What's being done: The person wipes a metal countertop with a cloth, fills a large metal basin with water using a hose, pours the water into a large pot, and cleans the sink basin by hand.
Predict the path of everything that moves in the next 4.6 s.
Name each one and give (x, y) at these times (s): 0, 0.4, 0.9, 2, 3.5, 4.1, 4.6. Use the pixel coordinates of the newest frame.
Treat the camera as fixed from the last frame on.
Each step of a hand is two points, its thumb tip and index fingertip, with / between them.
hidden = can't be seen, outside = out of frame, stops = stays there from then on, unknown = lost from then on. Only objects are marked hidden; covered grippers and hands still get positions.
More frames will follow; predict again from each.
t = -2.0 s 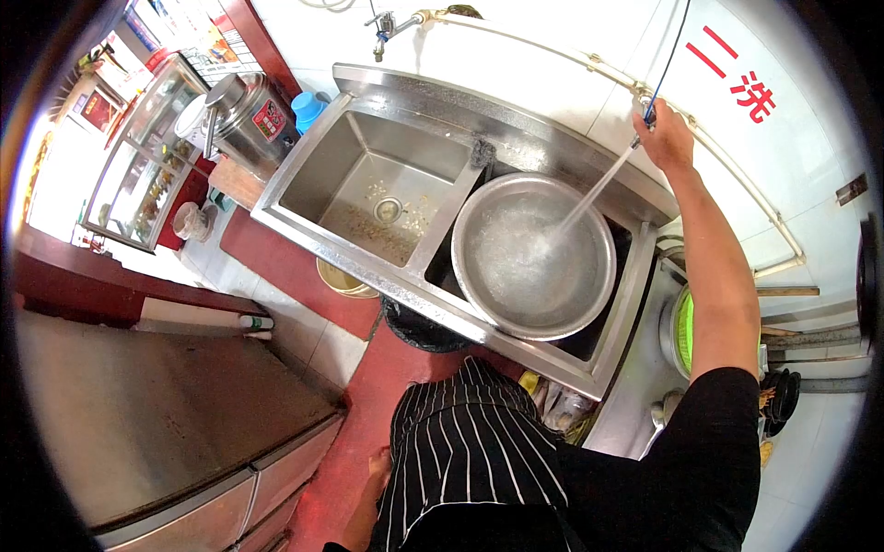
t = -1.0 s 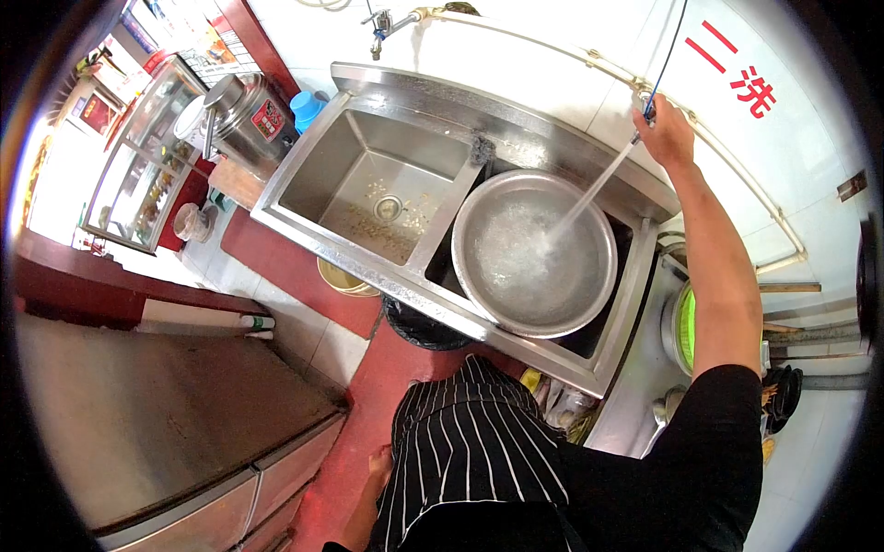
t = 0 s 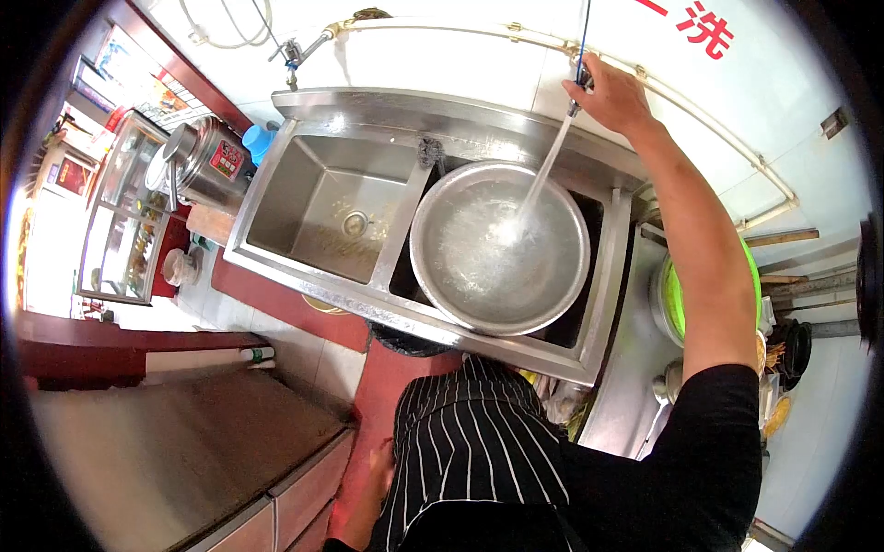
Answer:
left hand: (392, 439)/(401, 437) (383, 427)/(385, 421) (354, 390)/(360, 388) (358, 371)/(363, 371) stops
right hand: (567, 83)/(585, 70) (565, 84)/(585, 64) (567, 89)/(589, 66) (571, 108)/(595, 59) stops

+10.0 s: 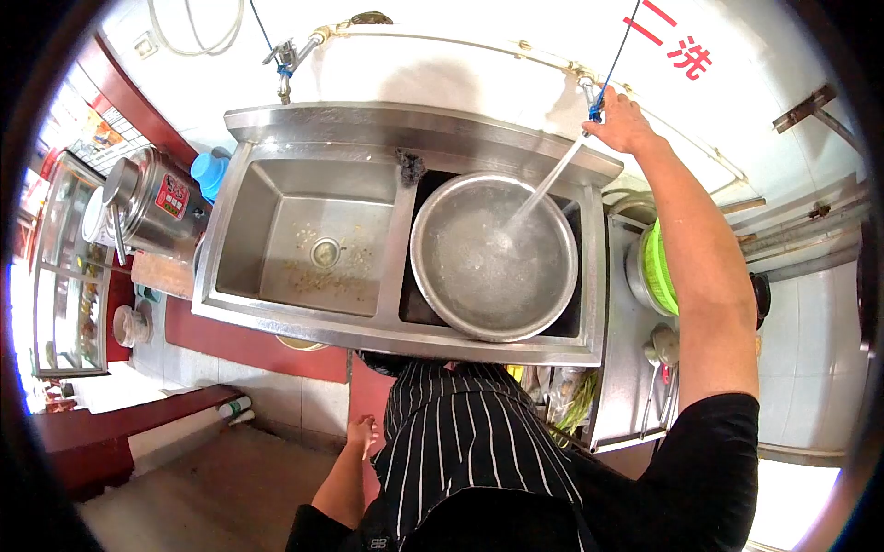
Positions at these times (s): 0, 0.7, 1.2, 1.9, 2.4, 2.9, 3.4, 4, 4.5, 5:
large round metal basin: (493, 257) (493, 257) (493, 257) (493, 250) (494, 252) (519, 260) (561, 383) outside outside outside
left hand: (370, 416)/(374, 415) (363, 422)/(367, 421) (347, 368)/(352, 365) (411, 274)/(421, 279) (411, 271)/(423, 270) (413, 255)/(427, 258) (477, 307)/(485, 314) (590, 510)/(590, 511) outside outside
right hand: (586, 126)/(606, 91) (603, 122)/(624, 94) (605, 132)/(627, 96) (558, 215)/(561, 218) (560, 214)/(561, 226) (604, 242)/(598, 254) (640, 407)/(628, 410) outside outside outside

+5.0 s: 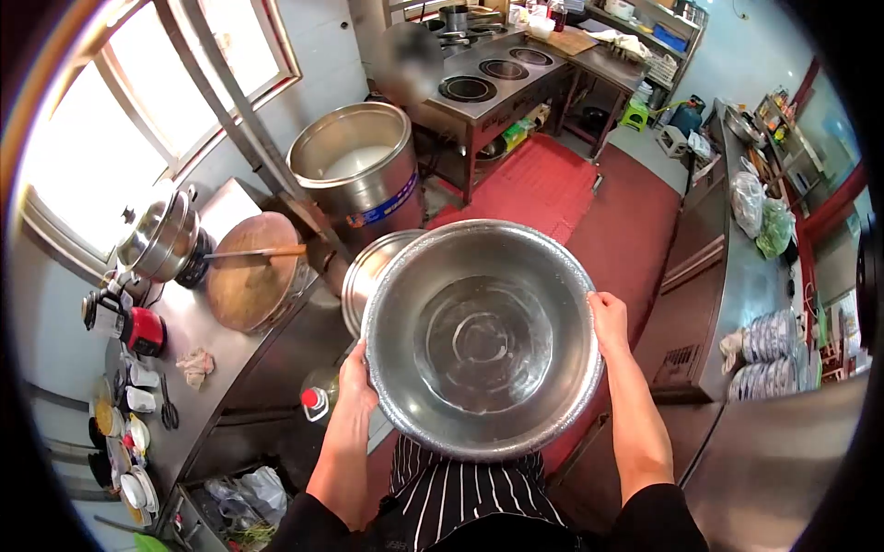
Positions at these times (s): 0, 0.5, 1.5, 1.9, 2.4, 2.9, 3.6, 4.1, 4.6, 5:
large round metal basin: (482, 339) (542, 208) (446, 89) (412, 90) (389, 81) (358, 80) (387, 60) (447, 122) (470, 295) (447, 439)
left hand: (362, 341)/(379, 338) (436, 236)/(448, 237) (398, 133)/(405, 130) (376, 141)/(382, 136) (375, 140)/(380, 132) (395, 137)/(401, 127) (374, 132)/(378, 122) (403, 154)/(400, 152) (562, 385)/(556, 382) (596, 424)/(597, 418)
right hand: (590, 293)/(585, 302) (603, 172)/(602, 183) (466, 62)/(468, 68) (426, 58)/(432, 63) (384, 48)/(390, 50) (312, 59)/(309, 64) (392, 11)/(377, 14) (470, 115)/(466, 125) (486, 241)/(485, 247) (467, 361)/(465, 363)

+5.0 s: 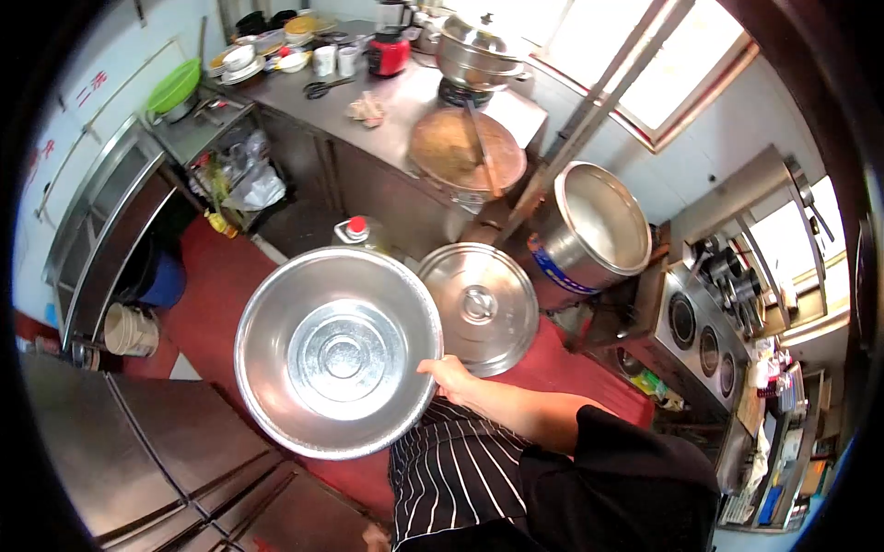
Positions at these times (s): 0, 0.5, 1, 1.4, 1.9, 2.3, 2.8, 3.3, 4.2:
large round metal basin: (338, 353) (221, 286) (159, 231) (133, 201) (122, 184) (133, 189) (137, 191) (117, 186) (117, 186)
left hand: (363, 504)/(369, 504) (238, 440)/(245, 442) (197, 408)/(205, 411) (128, 336)/(131, 335) (124, 345)/(128, 345) (105, 305)/(110, 310) (81, 315)/(83, 321) (59, 316)/(53, 315) (60, 310)/(53, 309)
right hand: (418, 367)/(416, 366) (264, 283)/(269, 287) (173, 216)/(176, 220) (139, 187)/(141, 188) (127, 167)/(129, 168) (138, 169)/(141, 170) (142, 167)/(148, 167) (77, 247)/(77, 237) (104, 275)/(102, 264)

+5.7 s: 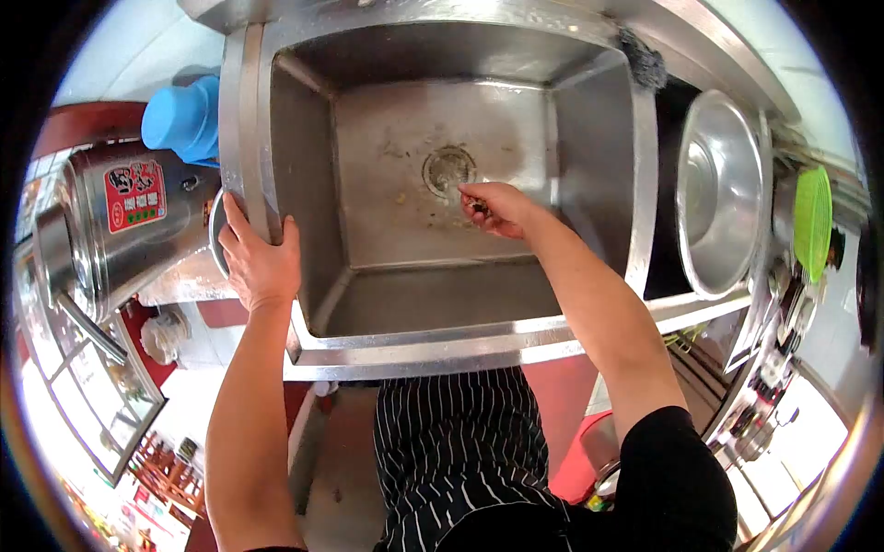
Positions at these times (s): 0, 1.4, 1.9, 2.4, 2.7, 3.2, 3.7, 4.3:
small food scraps: (478, 208) (467, 235) (502, 213) (441, 179) (444, 175) (442, 202) (494, 222) hidden
right hand: (458, 185)/(470, 200) (553, 369)/(555, 382) (500, 218)/(508, 196) (438, 178)/(443, 158) (432, 189)/(438, 180) (425, 185)/(438, 198) (484, 184)/(498, 209) (624, 356)/(619, 372)

